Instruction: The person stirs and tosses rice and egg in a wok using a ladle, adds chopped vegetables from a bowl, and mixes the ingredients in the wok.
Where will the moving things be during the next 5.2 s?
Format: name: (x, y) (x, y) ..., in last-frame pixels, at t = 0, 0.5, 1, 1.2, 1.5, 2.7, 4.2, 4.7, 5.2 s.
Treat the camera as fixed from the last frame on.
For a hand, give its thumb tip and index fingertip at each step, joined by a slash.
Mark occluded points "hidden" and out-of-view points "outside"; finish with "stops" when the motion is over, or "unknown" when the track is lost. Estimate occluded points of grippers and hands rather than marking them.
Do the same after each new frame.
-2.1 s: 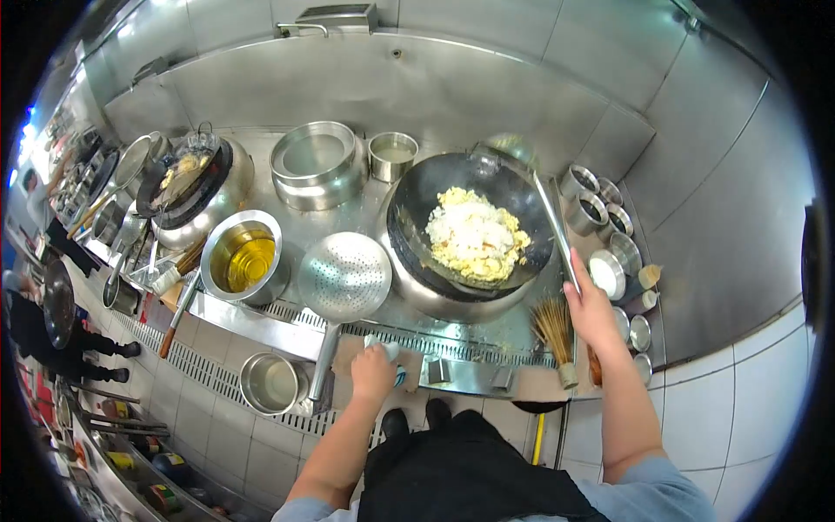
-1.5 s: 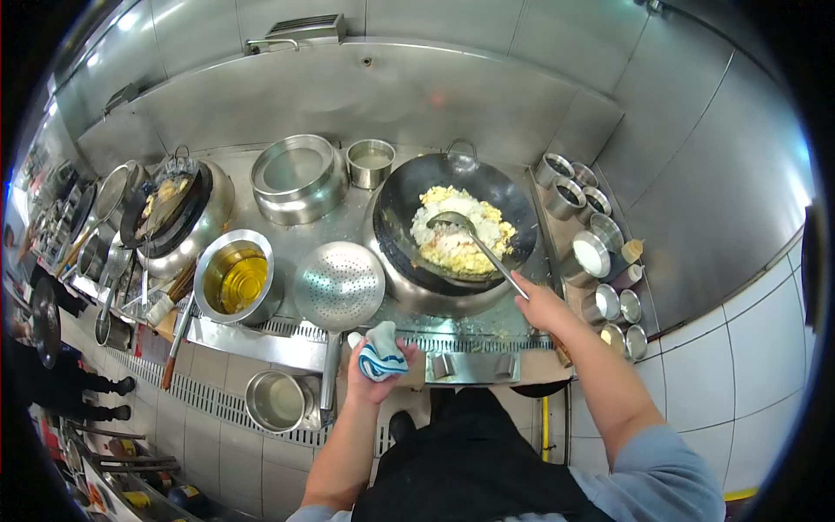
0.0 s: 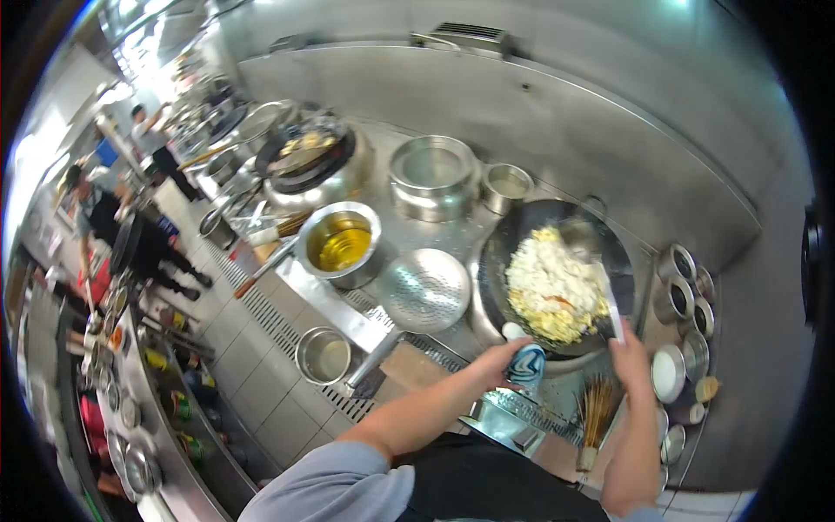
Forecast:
black wok: (556, 275) (551, 288) (546, 333) (561, 318) (544, 330) (557, 277) (557, 277) (578, 282) (572, 276)
steel ladle with wooden handle: (607, 287) (601, 322) (606, 355) (602, 387) (597, 359) (642, 268) (618, 303) (649, 263) (636, 257)
blue and white striped cloth: (524, 363) (536, 369) (495, 414) (523, 382) (481, 414) (419, 420) (474, 396) (533, 360) (534, 358)
left hand: (528, 335)/(534, 351) (533, 349)/(538, 351) (499, 385)/(504, 387) (524, 354)/(529, 361) (493, 385)/(495, 386) (433, 400)/(437, 407) (481, 366)/(492, 384) (538, 335)/(540, 349) (533, 334)/(531, 338)
right hand: (615, 341)/(622, 320) (617, 398)/(625, 363) (614, 424)/(624, 393) (622, 451)/(630, 418) (603, 423)/(615, 394) (705, 186)/(708, 228) (675, 263)/(669, 281) (679, 206)/(682, 224) (681, 212)/(680, 226)

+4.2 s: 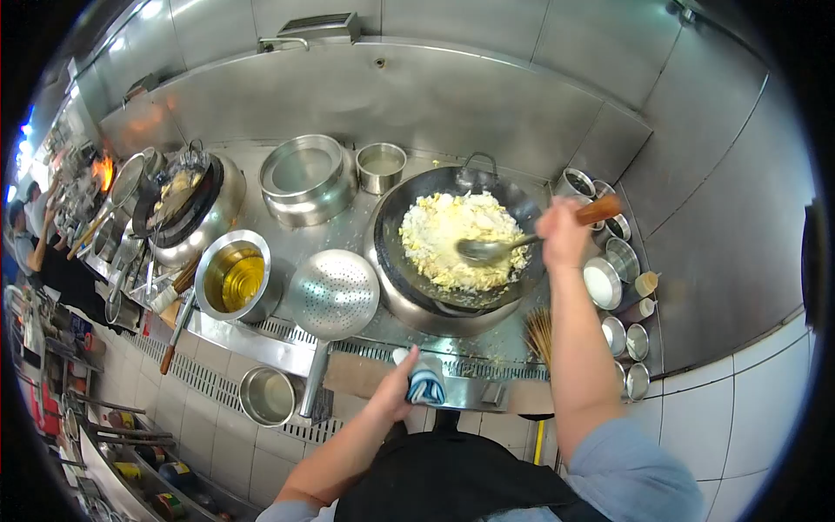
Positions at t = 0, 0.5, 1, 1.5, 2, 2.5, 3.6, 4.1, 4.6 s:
black wok: (459, 236) (479, 234) (470, 231) (472, 232) (465, 251) (462, 288) (460, 270) (458, 271) (457, 237)
steel ladle with wooden handle: (528, 240) (547, 193) (531, 192) (519, 178) (511, 213) (546, 205) (513, 214) (535, 189) (505, 217)
blue and white striped cloth: (423, 380) (462, 323) (463, 320) (460, 324) (467, 336) (440, 406) (438, 378) (443, 379) (456, 362)
left hand: (415, 349)/(434, 361) (458, 298)/(466, 311) (453, 299)/(453, 303) (451, 297)/(454, 306) (454, 320)/(462, 320) (437, 369)/(442, 367) (434, 354)/(438, 354) (437, 349)/(443, 351) (459, 329)/(465, 344)
right hand: (575, 185)/(574, 204) (563, 131)/(570, 147) (565, 137)/(568, 150) (521, 109)/(530, 121) (522, 154)/(526, 161) (570, 127)/(576, 149) (532, 134)/(536, 147) (549, 114)/(556, 133) (519, 173)/(526, 188)

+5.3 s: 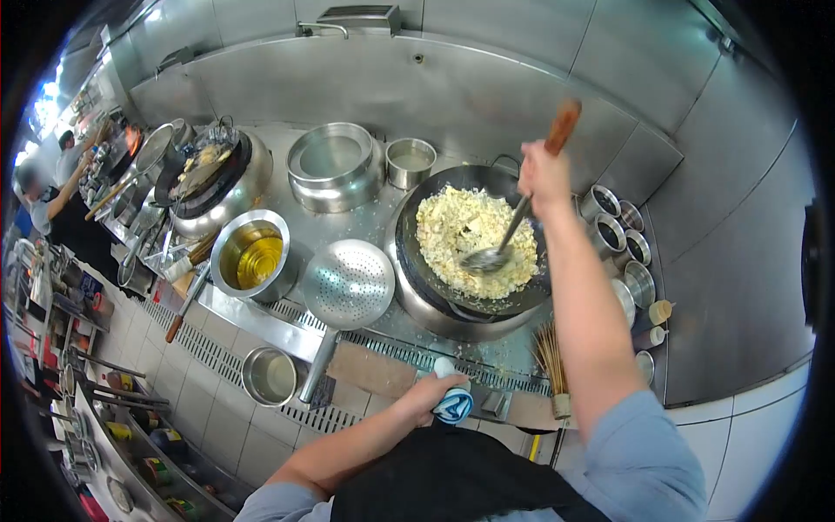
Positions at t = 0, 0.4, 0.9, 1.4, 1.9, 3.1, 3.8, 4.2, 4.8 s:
steel ladle with wooden handle: (522, 209) (519, 195) (521, 203) (519, 172) (546, 213) (558, 202) (520, 217) (542, 221) (546, 212)
blue and white striped cloth: (453, 401) (441, 398) (438, 398) (430, 395) (451, 352) (472, 324) stops
left hand: (463, 374)/(462, 377) (451, 374)/(450, 377) (444, 373)/(446, 376) (438, 371)/(440, 375) (452, 320)/(461, 334) (468, 300)/(470, 303) stops
right hand: (530, 146)/(537, 163) (514, 142)/(525, 157) (529, 144)/(535, 158) (528, 123)/(534, 138) (548, 164)/(558, 183) (597, 158)/(597, 175) (530, 168)/(538, 180) (565, 177)/(571, 192) (575, 170)/(577, 185)

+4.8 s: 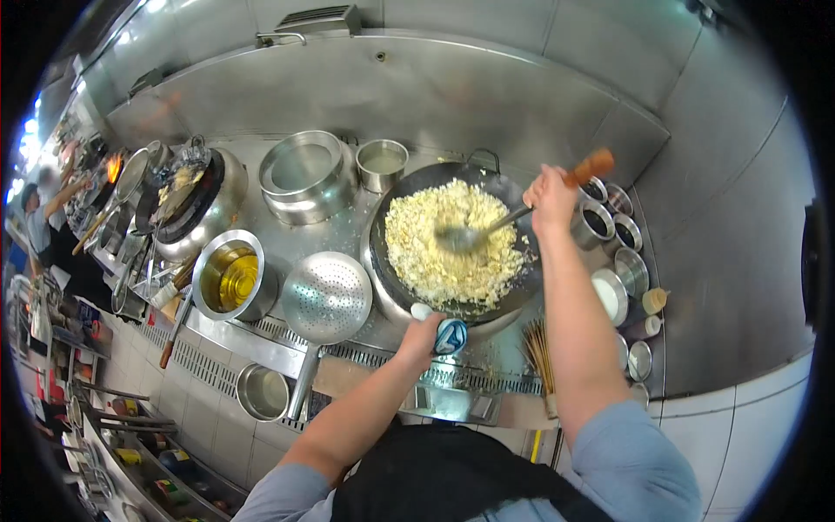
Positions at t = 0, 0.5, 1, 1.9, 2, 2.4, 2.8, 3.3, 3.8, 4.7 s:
black wok: (458, 240) (462, 240) (465, 246) (443, 325) (445, 330) (451, 310) (447, 307) (461, 264) (449, 255) (449, 255)
steel ladle with wooden handle: (518, 213) (511, 193) (488, 233) (519, 247) (535, 266) (518, 274) (530, 252) (572, 210) (515, 223) (500, 230)
blue and white striped cloth: (447, 335) (449, 336) (449, 333) (413, 422) (419, 428) (436, 395) (432, 401) (444, 345) (410, 393) (417, 405)
left hand: (441, 310)/(446, 316) (441, 312)/(445, 318) (439, 322)/(445, 325) (416, 387)/(418, 381) (421, 391)/(426, 385) (426, 369)/(433, 364) (428, 371)/(433, 362) (437, 329)/(445, 333) (419, 369)/(427, 370) (424, 379)/(426, 376)
right hand: (548, 164)/(551, 180) (515, 124)/(527, 141) (500, 170)/(506, 181) (521, 182)/(534, 211) (544, 184)/(559, 222) (518, 189)/(532, 216) (545, 148)/(556, 170) (658, 79)/(661, 114) (522, 164)/(532, 193) (487, 171)/(504, 192)

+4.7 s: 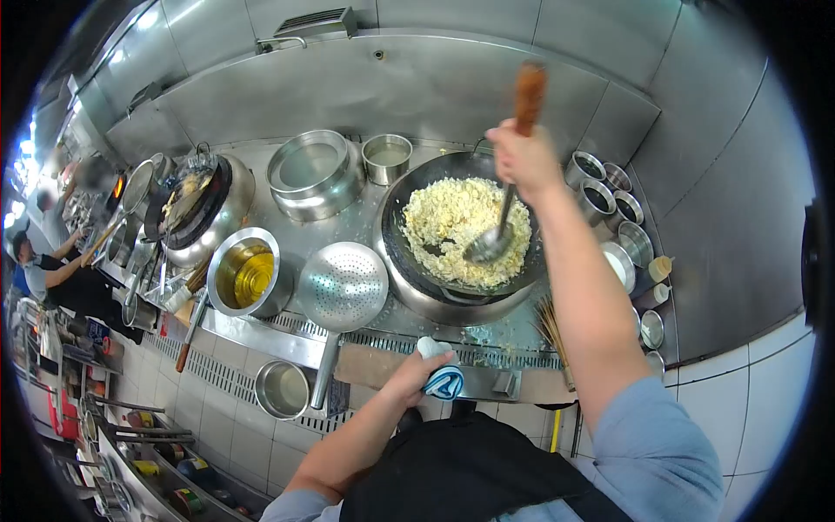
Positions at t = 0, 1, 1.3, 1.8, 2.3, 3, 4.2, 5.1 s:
black wok: (465, 223) (478, 218) (478, 215) (473, 216) (475, 271) (467, 261) (464, 254) (468, 219)
steel ladle with wooden handle: (509, 193) (548, 190) (540, 190) (530, 157) (534, 201) (517, 210) (510, 218) (539, 182)
blue and white striped cloth: (442, 378) (472, 309) (471, 310) (471, 310) (476, 392) (457, 372) (456, 360) (467, 319)
left hand: (448, 350)/(448, 349) (462, 286)/(469, 290) (462, 289)/(469, 292) (462, 287)/(464, 295) (469, 346)/(474, 338) (449, 346)/(454, 342) (449, 336)/(455, 336) (464, 289)/(470, 302)
right hand: (492, 141)/(509, 158) (571, 135)/(577, 152) (570, 135)/(575, 152) (557, 111)/(561, 128) (537, 125)/(542, 134) (508, 151)/(525, 174) (532, 152)/(544, 177) (574, 111)/(577, 138)

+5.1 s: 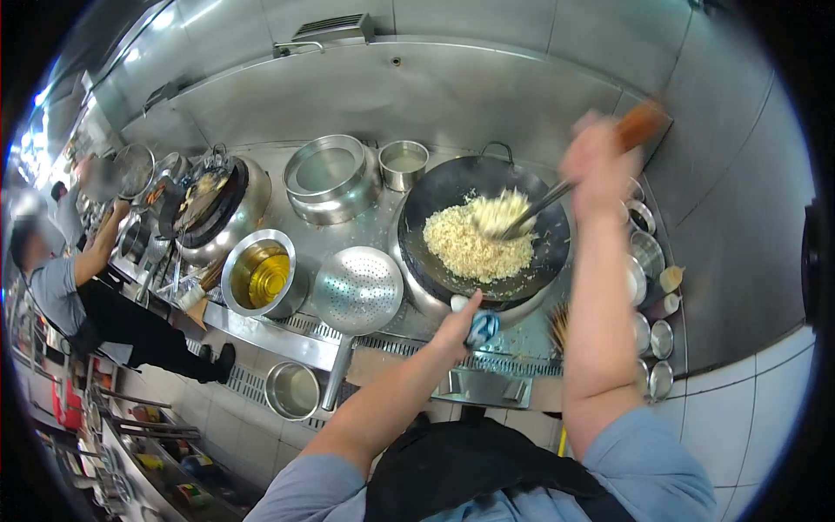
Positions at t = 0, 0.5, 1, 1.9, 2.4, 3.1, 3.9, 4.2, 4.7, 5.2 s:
black wok: (484, 227) (482, 230) (482, 230) (482, 230) (482, 230) (483, 229) (481, 287) (478, 271) (481, 284) (484, 258)
steel ladle with wooden handle: (556, 193) (510, 200) (506, 173) (571, 207) (563, 203) (535, 182) (543, 207) (547, 183) (578, 218) (557, 230)
blue and white striped cloth: (480, 326) (462, 381) (456, 394) (456, 386) (483, 324) (487, 317) (492, 404) (468, 388) (459, 401) (470, 341)
left hand: (478, 297)/(484, 310) (469, 354)/(472, 361) (462, 367)/(466, 374) (462, 360)/(466, 365) (469, 290)/(490, 308) (477, 293)/(479, 295) (481, 350)/(487, 341) (465, 359)/(468, 354) (458, 363)/(465, 355) (461, 328)/(472, 331)
right hand: (589, 124)/(592, 150) (514, 142)/(527, 159) (514, 118)/(524, 134) (585, 149)/(591, 165) (615, 157)/(613, 179) (572, 128)/(575, 142) (554, 122)/(558, 132) (570, 111)/(573, 129) (593, 157)/(606, 188) (561, 144)/(571, 173)

